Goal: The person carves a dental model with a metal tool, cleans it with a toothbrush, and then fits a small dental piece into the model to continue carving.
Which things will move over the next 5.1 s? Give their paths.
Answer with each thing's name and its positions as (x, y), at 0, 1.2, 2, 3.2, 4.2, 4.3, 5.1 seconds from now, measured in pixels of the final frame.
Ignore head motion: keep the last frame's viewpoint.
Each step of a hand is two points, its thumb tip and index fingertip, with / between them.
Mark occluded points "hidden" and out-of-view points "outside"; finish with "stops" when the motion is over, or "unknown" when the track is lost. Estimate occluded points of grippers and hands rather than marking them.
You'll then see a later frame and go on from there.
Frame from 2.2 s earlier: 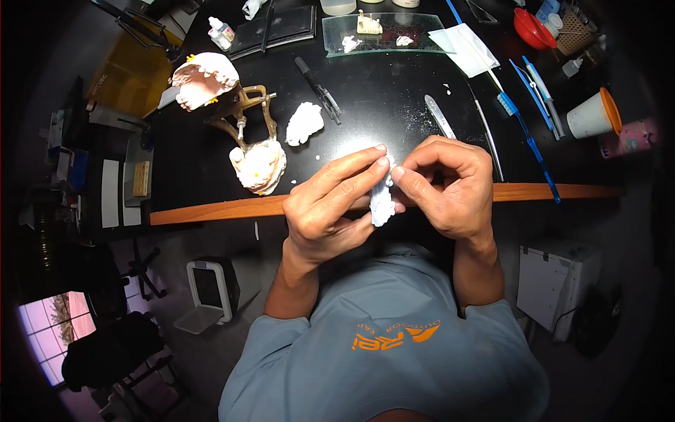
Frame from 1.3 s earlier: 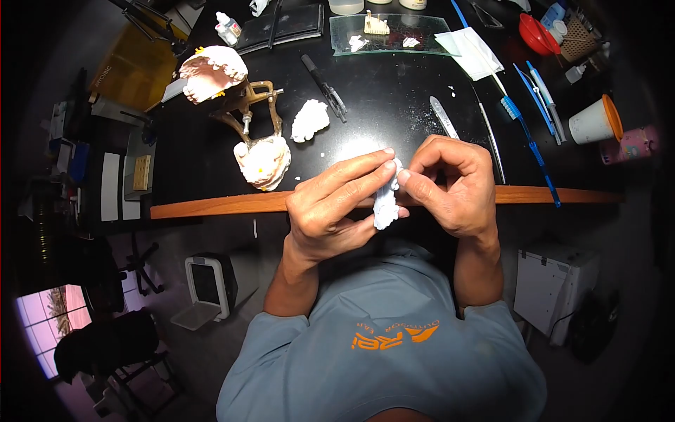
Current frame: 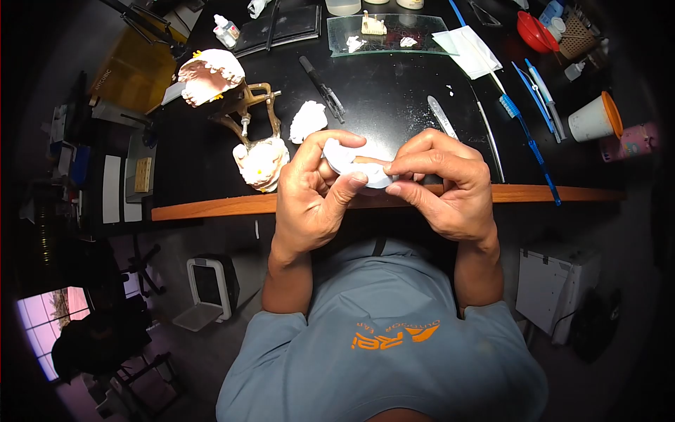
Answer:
pale blue dental model: (358, 169) (373, 190) (356, 170) (364, 173) (345, 158) (345, 159) (331, 154)
metal scalpel carving tool: (446, 124) (446, 124) (446, 124) (446, 124) (455, 139) (459, 139) (468, 114)
left hand: (362, 173)/(356, 140) (390, 220)/(365, 124) (371, 186)/(361, 153) (382, 195)/(375, 155) (359, 172)/(352, 138) (358, 173)/(352, 138) (344, 167)/(336, 134)
right hand: (388, 189)/(387, 169) (397, 185)/(401, 162) (390, 181)/(394, 166) (389, 185)/(386, 165) (459, 145)/(461, 133) (466, 146)/(468, 134) (476, 124)/(479, 126)

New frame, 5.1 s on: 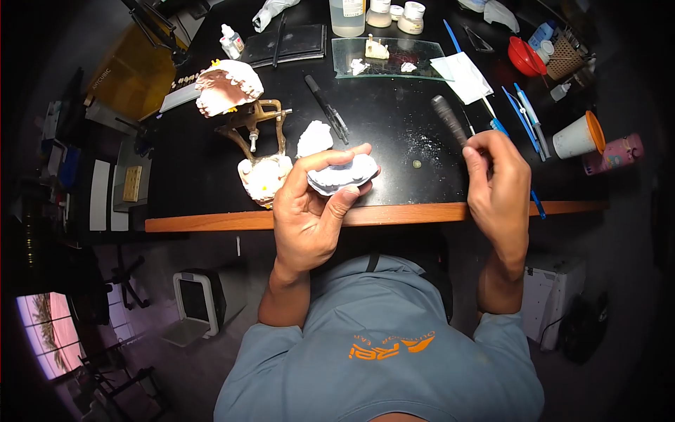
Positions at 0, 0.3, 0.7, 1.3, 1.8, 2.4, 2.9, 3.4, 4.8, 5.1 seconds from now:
pale blue dental model: (343, 174) (343, 175) (345, 176) (345, 176) (356, 183) (357, 190) (360, 191) (360, 193) (362, 198) (360, 198)
metal scalpel carving tool: (465, 139) (472, 162) (456, 177) (442, 209) (447, 208) (449, 211) (456, 210) (456, 214) (457, 219) (456, 222)
left hand: (355, 186)/(348, 155) (356, 188)/(348, 154) (359, 188)/(351, 155) (360, 190)/(345, 160) (377, 200)/(352, 172) (385, 215)/(363, 169) (386, 228)/(362, 169) (385, 230)/(361, 172) (381, 240)/(366, 183) (377, 242)/(362, 182)
right hand: (471, 148)/(474, 150) (459, 163)/(473, 146) (419, 181)/(448, 163) (380, 185)/(395, 183) (387, 187)/(399, 184) (389, 191)/(400, 193) (388, 193)/(406, 195) (387, 198)/(405, 200) (389, 205)/(405, 205) (390, 207)/(405, 207)

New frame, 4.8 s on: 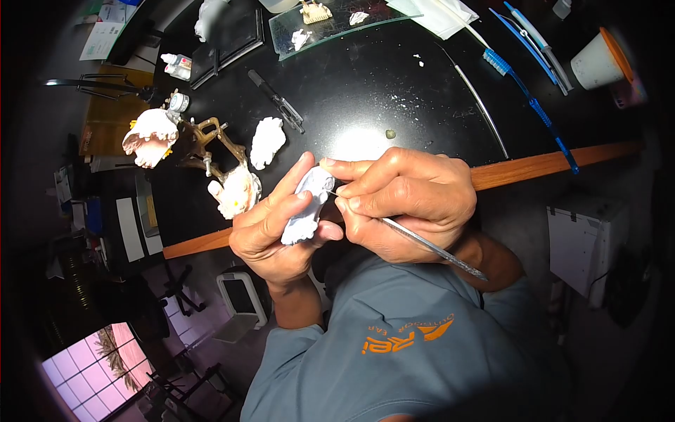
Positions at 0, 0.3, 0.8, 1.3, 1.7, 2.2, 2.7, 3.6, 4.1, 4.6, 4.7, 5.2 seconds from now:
pale blue dental model: (310, 205) (309, 205) (299, 203) (299, 203) (299, 202) (297, 202) (291, 200) (292, 202) (291, 201) (292, 191) (294, 193) (301, 197)
metal scalpel carving tool: (408, 232) (409, 234) (408, 229) (407, 230) (407, 229) (409, 230) (408, 225) (416, 221) (413, 222) (411, 215) (410, 218) (404, 220)
left hand: (349, 245)/(308, 188) (344, 247)/(304, 186) (331, 246)/(297, 179) (331, 241)/(296, 178) (331, 242)/(298, 179) (325, 233)/(295, 175) (311, 222)/(293, 171) (314, 226)/(295, 170) (309, 221)/(286, 161) (319, 207)/(287, 164) (327, 214)/(288, 171) (339, 220)/(295, 171)
right hand: (342, 207)/(351, 209) (344, 208)/(354, 210) (341, 207)/(351, 209) (343, 211)/(348, 210) (344, 210)/(350, 208) (346, 210)/(351, 210) (347, 208)/(354, 209) (348, 195)/(360, 203) (346, 198)/(357, 203) (344, 189)/(355, 192) (342, 195)/(353, 194) (337, 196)/(344, 195)

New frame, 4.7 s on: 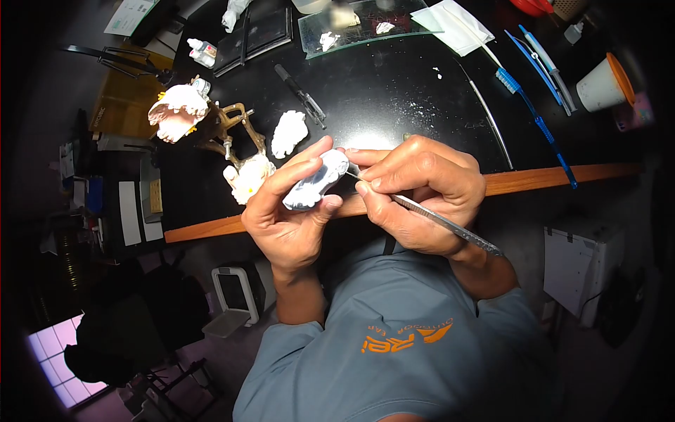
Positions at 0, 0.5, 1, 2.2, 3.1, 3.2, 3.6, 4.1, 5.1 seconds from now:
pale blue dental model: (317, 180) (323, 185) (322, 185) (324, 191) (330, 194) (329, 194) (328, 193) (322, 191) (320, 182)
metal scalpel carving tool: (425, 211) (419, 214) (417, 216) (420, 219) (419, 227) (418, 228) (417, 230) (418, 223) (417, 215)
left hand: (346, 204)/(314, 160) (356, 210)/(320, 160) (355, 212)/(320, 158) (357, 227)/(321, 173) (363, 223)/(328, 185) (363, 222)/(329, 186) (361, 225)/(324, 182) (355, 220)/(319, 172) (348, 196)/(317, 151)
right hand: (363, 186)/(375, 185) (358, 188)/(367, 185) (363, 189)/(367, 189) (364, 192)/(368, 192) (358, 206)/(370, 199) (356, 208)/(370, 199) (360, 206)/(367, 200) (366, 197)/(371, 197) (359, 188)/(369, 189)

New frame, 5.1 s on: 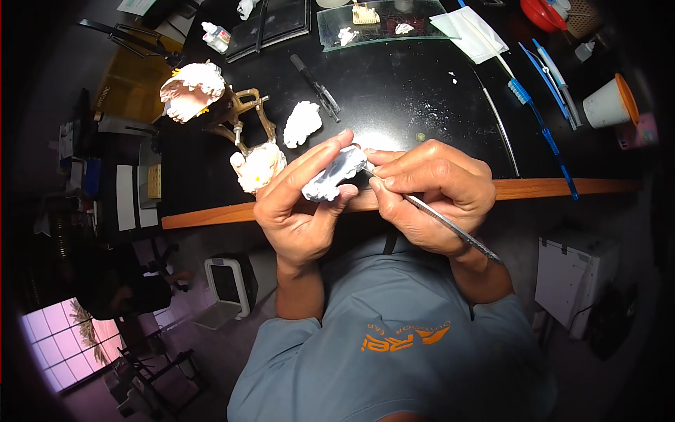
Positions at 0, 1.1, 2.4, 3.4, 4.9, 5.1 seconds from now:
pale blue dental model: (335, 174) (336, 178) (350, 185) (349, 178) (367, 180) (367, 181)
left hand: (362, 190)/(335, 142) (364, 194)/(340, 147) (376, 207)/(356, 169) (384, 204)/(355, 149) (396, 210)/(359, 145) (395, 210)/(359, 146)
right hand: (375, 183)/(386, 184) (377, 180)/(393, 185) (377, 184)/(386, 184) (383, 173)/(399, 178) stops

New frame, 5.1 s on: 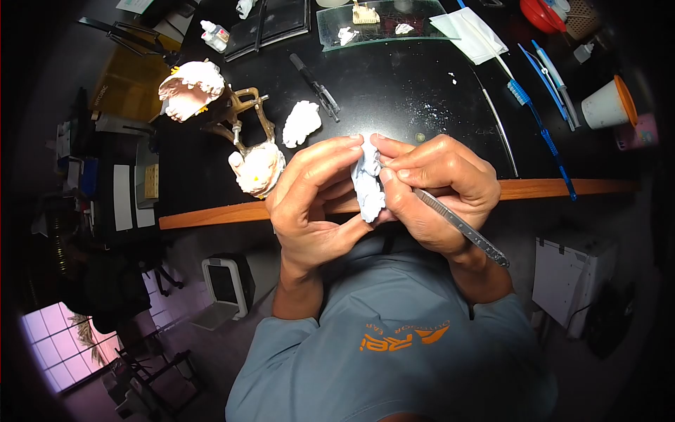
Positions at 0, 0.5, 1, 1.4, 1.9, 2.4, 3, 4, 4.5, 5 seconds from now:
pale blue dental model: (367, 181) (365, 184) (360, 185) (359, 187) (358, 188) (357, 189) (356, 190) (355, 189) (360, 179) (342, 169)
metal scalpel carving tool: (443, 211) (442, 215) (442, 214) (443, 215) (441, 216) (444, 218) (446, 213) (448, 216) (452, 215) (538, 123)
left hand: (395, 210)/(359, 146) (394, 221)/(359, 147) (385, 233)/(353, 149) (382, 239)/(354, 150) (381, 238)/(354, 151) (381, 238)/(354, 151) (380, 240)/(357, 153) (378, 237)/(354, 151) (385, 226)/(353, 144) (375, 198)/(336, 134)
right hand: (387, 173)/(402, 180) (388, 176)/(404, 188) (385, 179)/(400, 188) (385, 181)/(399, 188) (383, 188)/(396, 187) (383, 188)/(399, 191) (385, 183)/(403, 184) (391, 180)/(410, 192) (396, 180)/(417, 192) (505, 99)/(517, 130)

